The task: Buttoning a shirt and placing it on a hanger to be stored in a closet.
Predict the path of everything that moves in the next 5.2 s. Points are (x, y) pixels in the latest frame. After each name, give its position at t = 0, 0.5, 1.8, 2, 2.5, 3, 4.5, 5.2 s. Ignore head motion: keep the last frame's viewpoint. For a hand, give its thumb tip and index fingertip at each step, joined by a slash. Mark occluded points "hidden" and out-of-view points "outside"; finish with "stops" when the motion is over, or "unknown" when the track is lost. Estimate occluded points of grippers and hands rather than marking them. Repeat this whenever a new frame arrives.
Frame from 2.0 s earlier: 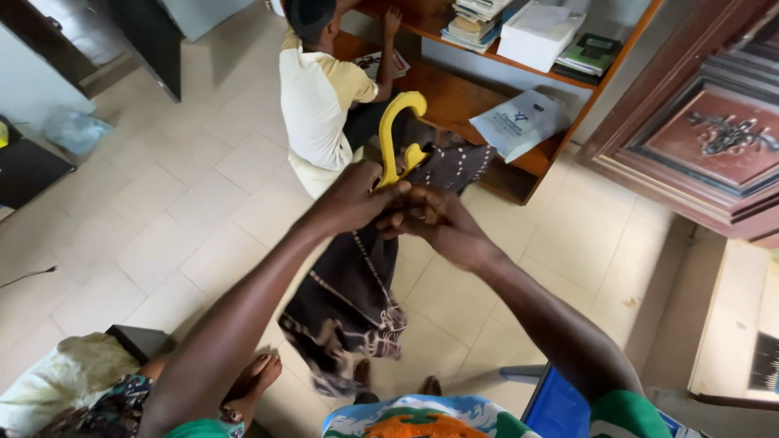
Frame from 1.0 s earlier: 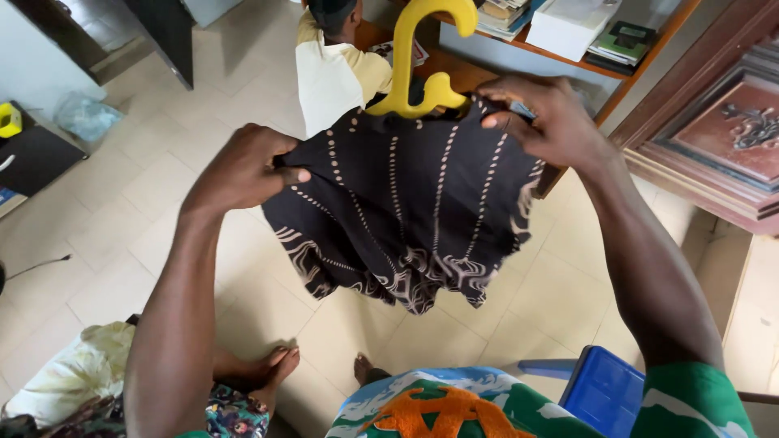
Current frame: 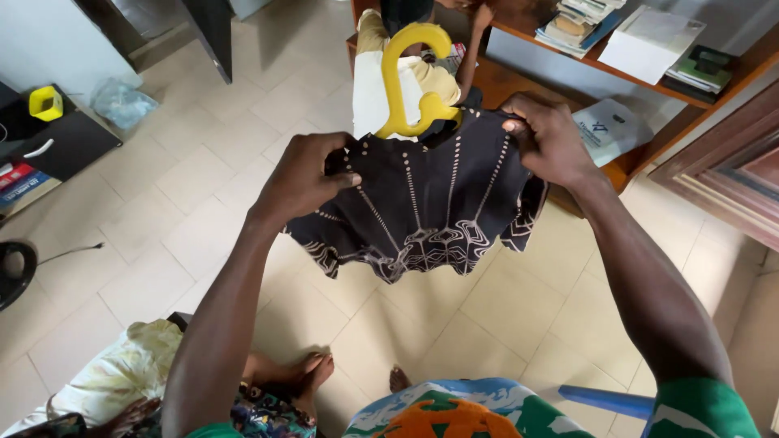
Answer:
dark patterned shirt: (420, 195) (377, 197) (398, 131) (387, 125) (326, 101) (265, 77) outside outside
yellow plastic hanger: (408, 107) (379, 102) (362, 56) (346, 74) (299, 55) (257, 30) outside outside
left hand: (359, 180)/(354, 158) (328, 149)/(326, 142) (408, 107)/(385, 93) (346, 109)/(351, 96) (288, 62)/(266, 33) (249, 42)/(243, 37) outside outside
right hand: (512, 131)/(507, 120) (432, 139)/(435, 113) (376, 77)/(365, 70) (366, 83)/(352, 72) (315, 59)/(303, 46) (278, 33)/(268, 18) outside outside

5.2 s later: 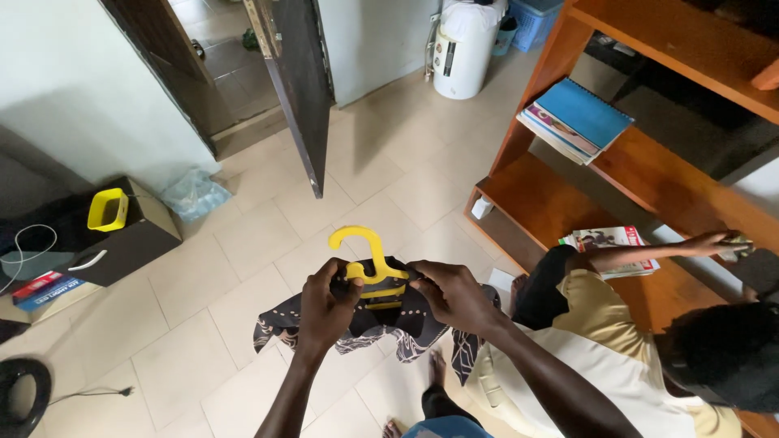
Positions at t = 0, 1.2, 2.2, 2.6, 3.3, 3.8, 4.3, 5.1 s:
dark patterned shirt: (380, 326) (439, 154) (393, 88) (398, 71) (435, 37) (437, 20) outside outside
yellow plastic hanger: (379, 270) (438, 118) (405, 54) (412, 42) (449, 13) outside outside outside
left hand: (361, 277)/(354, 279) (412, 139)/(421, 105) (389, 58)/(391, 49) (398, 49)/(399, 44) (434, 16)/(434, 11) (438, 1)/outside outside outside
right hand: (415, 285)/(407, 270) (467, 130)/(467, 121) (422, 57)/(424, 54) (427, 39)/(428, 34) (466, 17)/(465, 8) (466, 7)/(470, 4) outside outside

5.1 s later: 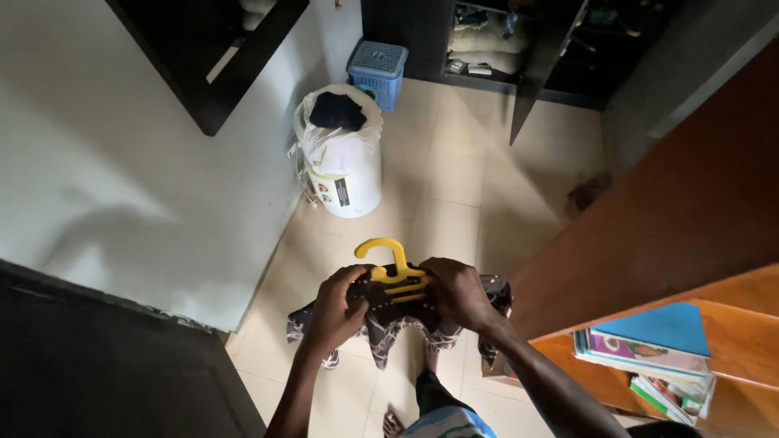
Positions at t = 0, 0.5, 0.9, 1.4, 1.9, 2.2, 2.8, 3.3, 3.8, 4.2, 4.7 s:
dark patterned shirt: (399, 316) (409, 248) (436, 192) (434, 151) (408, 122) (406, 110) (428, 100) (470, 78) (484, 52) (470, 39) (459, 19)
yellow plastic hanger: (399, 274) (406, 200) (430, 156) (434, 125) (422, 89) (423, 81) (443, 69) (482, 51) (498, 32) (492, 20) outside
left hand: (366, 294)/(367, 270) (390, 202)/(389, 187) (413, 156)/(416, 150) (418, 125)/(424, 117) (412, 91)/(419, 79) (412, 82)/(420, 69) (424, 61)/(429, 54) (471, 44)/(471, 40) (493, 24)/(490, 25) (485, 13)/(484, 13) outside
right hand: (428, 282)/(422, 268) (429, 205)/(423, 199) (452, 161)/(449, 154) (455, 132)/(452, 127) (440, 99)/(441, 92) (435, 100)/(436, 74) (460, 87)/(462, 78) (497, 63)/(498, 55) (507, 46)/(508, 30) (501, 33)/(501, 21) (484, 13)/(483, 1)

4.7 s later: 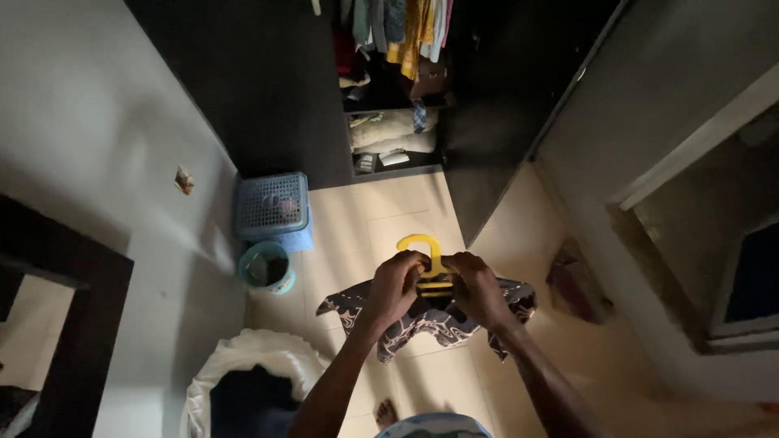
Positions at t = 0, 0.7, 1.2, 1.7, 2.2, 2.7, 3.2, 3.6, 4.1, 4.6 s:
dark patterned shirt: (424, 316) (447, 248) (464, 203) (440, 171) (405, 142) (393, 125) (409, 109) (431, 75) (433, 46) (408, 7)
yellow plastic hanger: (432, 268) (446, 199) (461, 164) (443, 135) (410, 103) (397, 85) (408, 63) (428, 37) (425, 9) outside
left hand: (418, 272)/(423, 264) (436, 208)/(440, 190) (452, 165)/(450, 159) (438, 138)/(431, 127) (401, 113)/(400, 91) (390, 91)/(386, 75) (398, 77)/(395, 59) (423, 45)/(422, 30) (422, 15)/outside outside
right hand: (455, 281)/(445, 262) (462, 210)/(456, 191) (477, 172)/(471, 158) (460, 152)/(452, 129) (422, 114)/(420, 95) (403, 106)/(405, 80) (417, 79)/(415, 52) (435, 60)/(435, 36) (442, 39)/(440, 12) outside

